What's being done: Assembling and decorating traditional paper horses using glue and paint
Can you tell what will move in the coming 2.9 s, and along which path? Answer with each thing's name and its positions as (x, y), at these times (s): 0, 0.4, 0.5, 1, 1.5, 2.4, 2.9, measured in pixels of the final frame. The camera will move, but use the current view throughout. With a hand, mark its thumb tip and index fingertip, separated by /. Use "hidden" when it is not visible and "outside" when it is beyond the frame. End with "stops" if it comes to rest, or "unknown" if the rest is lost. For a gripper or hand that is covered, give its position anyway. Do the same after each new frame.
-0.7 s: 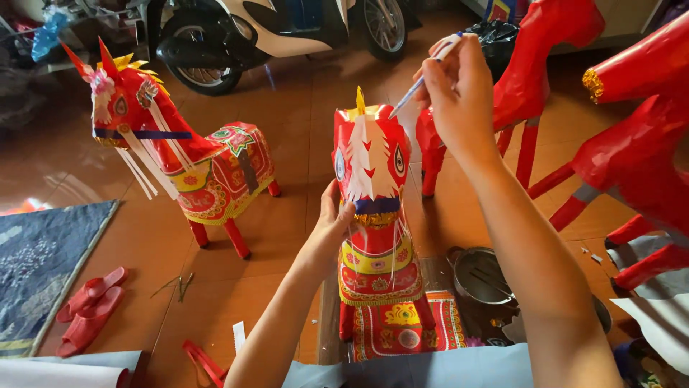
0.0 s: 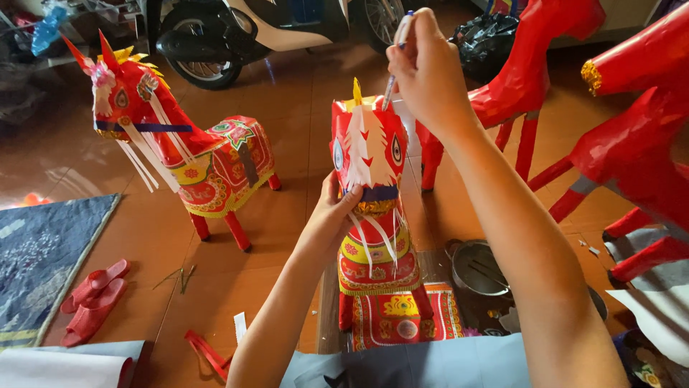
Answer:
decorated red paper horse without ears: (371, 192) (374, 209) (379, 222) (396, 275) (398, 284) (389, 300) (384, 307)
white and blue pen: (396, 60) (425, 89) (444, 111) (506, 185) (462, 222) (334, 233) (334, 266)
left hand: (356, 186)/(350, 166) (368, 228)/(348, 193) (374, 258)/(348, 214) (393, 347)/(360, 263) (399, 362)/(364, 273) (399, 357)/(358, 273) (396, 356)/(357, 274)
right hand: (391, 48)/(404, 43) (422, 68)/(431, 74) (441, 92)/(454, 96) (502, 175)/(521, 168) (445, 234)/(453, 235) (333, 255)/(352, 255) (327, 275)/(340, 272)

